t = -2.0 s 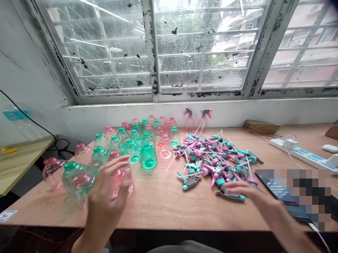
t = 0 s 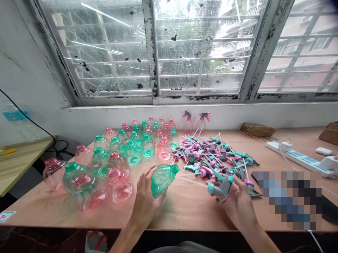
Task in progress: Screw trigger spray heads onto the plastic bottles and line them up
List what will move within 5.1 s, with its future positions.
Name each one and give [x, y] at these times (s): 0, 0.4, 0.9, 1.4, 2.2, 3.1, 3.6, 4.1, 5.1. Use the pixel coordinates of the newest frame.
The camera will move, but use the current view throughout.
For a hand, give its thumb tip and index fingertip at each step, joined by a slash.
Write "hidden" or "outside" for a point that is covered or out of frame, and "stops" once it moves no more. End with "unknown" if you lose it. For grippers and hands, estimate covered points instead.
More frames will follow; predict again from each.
green translucent plastic bottle: [163, 179] [171, 184] [182, 192] [179, 193] [181, 198] stops
teal and grey trigger spray head: [223, 186] [236, 189] [212, 194] [215, 195] [217, 190] stops
left hand: [163, 185]/[157, 168] [165, 192]/[168, 174] [171, 196]/[182, 185] [169, 196]/[167, 178] [181, 219]/[176, 182] [177, 211]/[166, 174] [174, 209]/[170, 176] [174, 215]/[167, 176] [176, 218]/[163, 174]
right hand: [229, 175]/[218, 175] [242, 170]/[233, 172] [216, 182]/[201, 182] [199, 200]/[200, 191] [201, 194]/[201, 192] [201, 193]/[203, 198] [202, 193]/[203, 194] [202, 194]/[202, 195] [202, 194]/[206, 201]

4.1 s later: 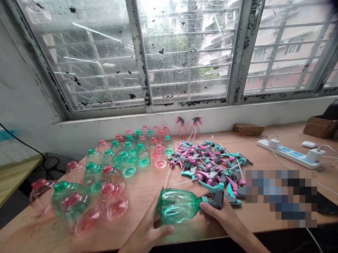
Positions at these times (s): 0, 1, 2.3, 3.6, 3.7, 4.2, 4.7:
left hand: [173, 227]/[164, 185] [175, 231]/[160, 184] [174, 234]/[164, 187] [173, 226]/[166, 187] [173, 225]/[164, 187] [171, 223]/[162, 186] [171, 222]/[163, 186]
right hand: [200, 201]/[201, 202] [200, 201]/[205, 208] [201, 199]/[202, 200] [200, 199]/[203, 202] [200, 199]/[203, 200] [200, 200]/[203, 201] [201, 201]/[205, 206]

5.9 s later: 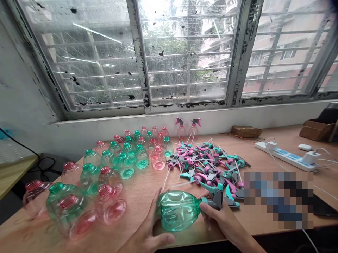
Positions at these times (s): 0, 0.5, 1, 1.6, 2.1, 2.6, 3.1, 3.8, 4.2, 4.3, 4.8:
left hand: [171, 234]/[161, 188] [171, 230]/[163, 188] [170, 230]/[163, 189] [169, 226]/[161, 189] [168, 224]/[159, 187] [170, 228]/[162, 189] [170, 228]/[163, 189] [169, 227]/[162, 190] [170, 228]/[159, 187] [169, 227]/[161, 188] [170, 223]/[162, 187]

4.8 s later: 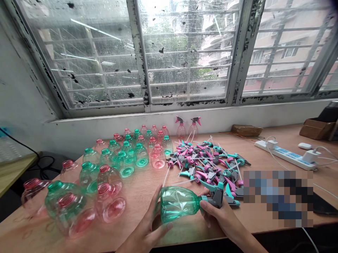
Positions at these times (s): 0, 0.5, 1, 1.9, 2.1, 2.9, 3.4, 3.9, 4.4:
left hand: [169, 221]/[162, 186] [169, 226]/[163, 187] [170, 229]/[163, 188] [170, 225]/[159, 186] [171, 229]/[164, 187] [170, 224]/[162, 187] [165, 220]/[159, 187] [169, 226]/[162, 188] [171, 227]/[159, 187]

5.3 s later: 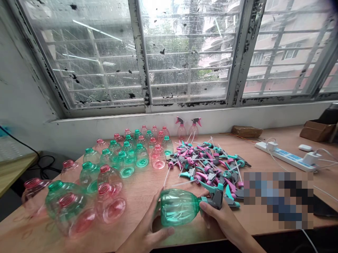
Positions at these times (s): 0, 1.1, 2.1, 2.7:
left hand: [171, 227]/[163, 188] [161, 213]/[162, 189] [166, 221]/[165, 190] [167, 226]/[161, 188]
right hand: [199, 201]/[205, 211] [200, 200]/[203, 206] [202, 199]/[203, 202] [203, 198]/[203, 200]

